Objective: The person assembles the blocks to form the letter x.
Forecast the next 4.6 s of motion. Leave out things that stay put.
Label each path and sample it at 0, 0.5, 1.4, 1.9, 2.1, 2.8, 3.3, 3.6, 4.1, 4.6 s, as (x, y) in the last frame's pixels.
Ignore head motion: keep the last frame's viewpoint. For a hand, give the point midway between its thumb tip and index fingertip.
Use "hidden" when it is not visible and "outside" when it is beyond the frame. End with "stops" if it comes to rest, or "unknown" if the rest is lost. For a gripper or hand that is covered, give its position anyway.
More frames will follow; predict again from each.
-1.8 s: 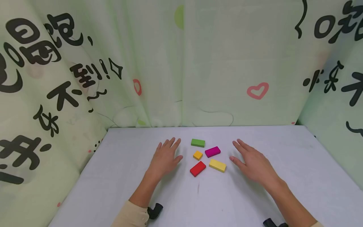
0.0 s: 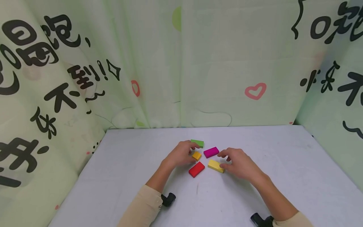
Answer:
small orange square block: (196, 156) (196, 156) (194, 154) (197, 159) (200, 163) (206, 178) (208, 182) stops
left hand: (203, 154) (204, 156) (202, 155) (206, 160) (208, 164) (212, 178) (214, 184) stops

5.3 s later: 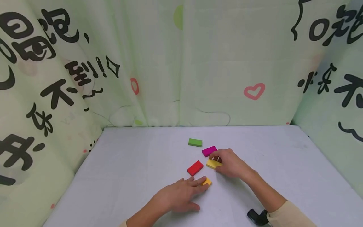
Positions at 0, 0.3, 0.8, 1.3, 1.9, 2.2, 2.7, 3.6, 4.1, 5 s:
yellow rectangular block: (214, 165) (214, 164) (215, 166) (218, 169) (222, 175) (222, 180) (221, 187) (216, 190) stops
right hand: (216, 163) (216, 163) (217, 165) (220, 168) (223, 174) (224, 179) (223, 186) (218, 189) stops

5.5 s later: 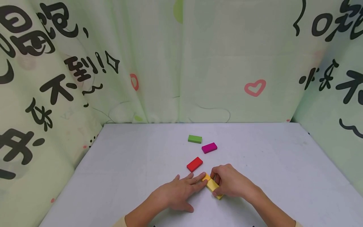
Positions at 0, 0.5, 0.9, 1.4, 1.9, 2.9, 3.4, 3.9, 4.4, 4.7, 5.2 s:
red rectangular block: (195, 165) (195, 165) (195, 165) (195, 165) (195, 165) (196, 163) (196, 163) (196, 163) (195, 165) (193, 168) (192, 172)
left hand: (205, 194) (206, 194) (205, 191) (200, 174) (199, 163) (203, 164) (202, 165) (202, 164) (201, 166) (200, 168) (198, 173)
right hand: (217, 187) (214, 184) (216, 178) (213, 180) (215, 183) stops

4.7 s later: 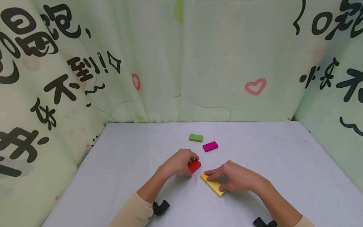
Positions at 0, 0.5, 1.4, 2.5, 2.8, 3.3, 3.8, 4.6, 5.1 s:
red rectangular block: (194, 166) (193, 170) (192, 177) (194, 181) (193, 182) (196, 183) stops
left hand: (201, 167) (199, 171) (198, 178) (200, 182) (200, 181) (202, 182) stops

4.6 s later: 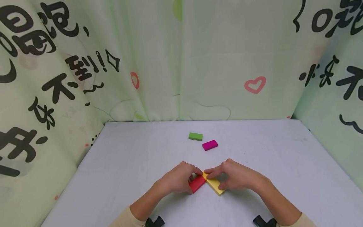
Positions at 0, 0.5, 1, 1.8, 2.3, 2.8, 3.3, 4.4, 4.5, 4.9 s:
right hand: (216, 182) (216, 182) (216, 182) (216, 181) (219, 170) (222, 167) (222, 168) (222, 151) (221, 149) (219, 142)

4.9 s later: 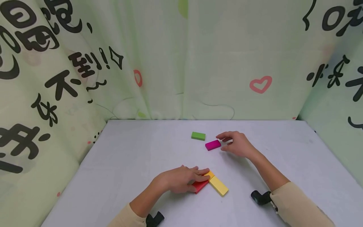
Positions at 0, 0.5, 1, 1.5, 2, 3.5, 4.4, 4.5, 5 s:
magenta rectangular block: (213, 145) (213, 145) (213, 145) (213, 145) (213, 145) (218, 152) (219, 156) (219, 157) (219, 162)
right hand: (222, 142) (220, 142) (217, 144) (216, 144) (217, 143) (222, 150) (223, 155) (223, 155) (223, 160)

